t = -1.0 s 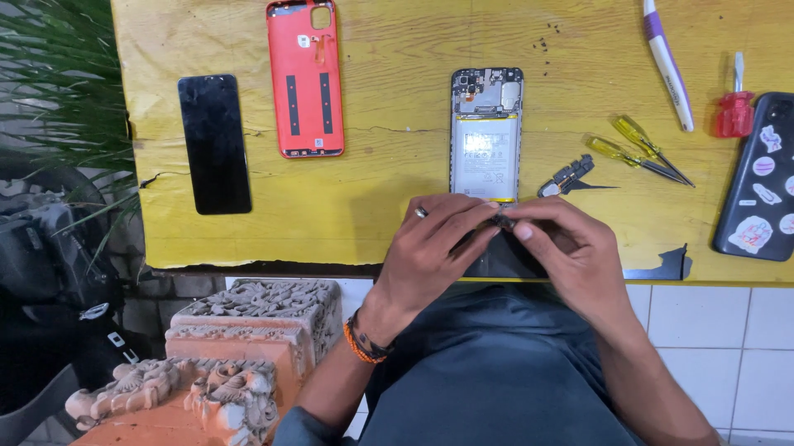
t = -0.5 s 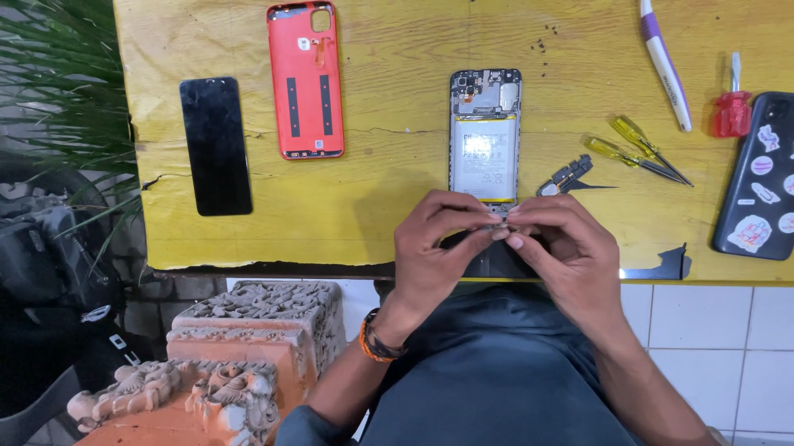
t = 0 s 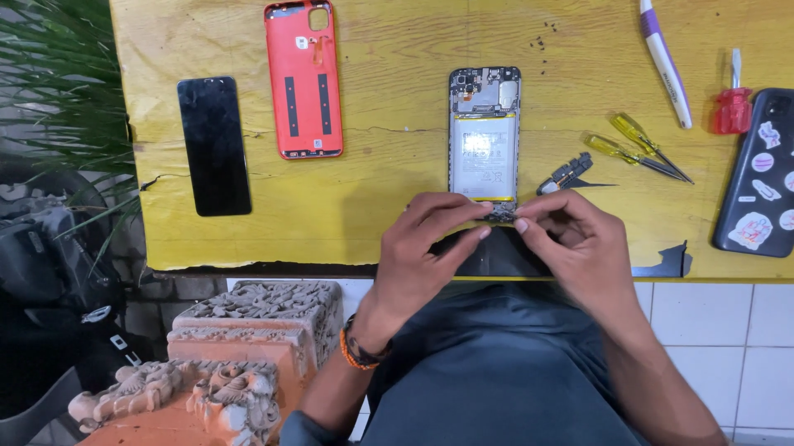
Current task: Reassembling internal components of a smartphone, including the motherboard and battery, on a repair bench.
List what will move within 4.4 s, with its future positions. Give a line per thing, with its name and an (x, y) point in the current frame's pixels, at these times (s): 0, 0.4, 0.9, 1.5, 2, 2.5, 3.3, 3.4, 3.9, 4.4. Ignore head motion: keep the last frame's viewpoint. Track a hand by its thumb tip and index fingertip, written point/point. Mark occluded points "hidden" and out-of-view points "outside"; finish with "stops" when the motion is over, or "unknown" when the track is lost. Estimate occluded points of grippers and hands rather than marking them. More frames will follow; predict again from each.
black loudspeaker module: (566, 173) (566, 173) (566, 173) (566, 173) (566, 173) (566, 173) (562, 182) (560, 186) (668, 91) (713, 43)
left hand: (485, 224)/(487, 200) (477, 215)/(480, 207) (482, 221)/(480, 208) (473, 217)/(475, 213) (478, 216)/(473, 210) (475, 218)/(473, 213) (468, 219)/(474, 205) (476, 223)/(477, 209) (468, 220)/(487, 217) (470, 222)/(485, 214)
right hand: (520, 222)/(524, 209) (509, 219)/(507, 204) (509, 214)/(507, 203) (507, 215)/(505, 212) (504, 218)/(501, 215) (506, 217)/(503, 212) (560, 197)/(553, 173) (564, 200)/(557, 174) (687, 99)/(683, 84) (721, 59)/(728, 45)

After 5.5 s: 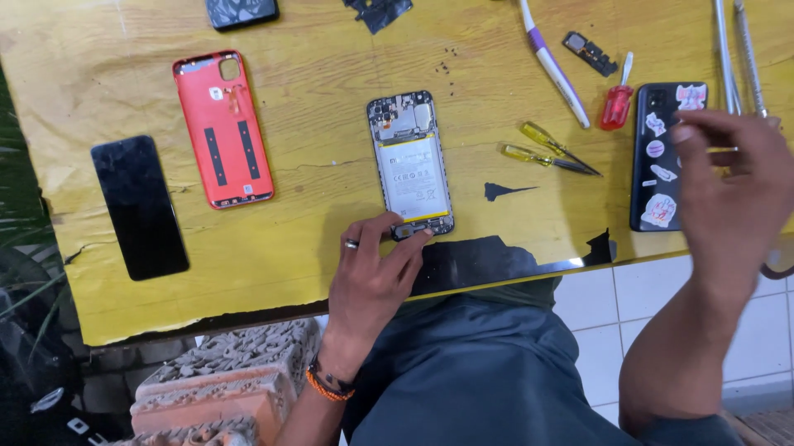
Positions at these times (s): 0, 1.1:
yellow screwdriver with thick black shaft: (548, 161) (553, 117)
left hand: (409, 241)/(424, 232) (424, 218)/(427, 209)
right hand: (686, 127)/(682, 117) (588, 82)/(585, 72)

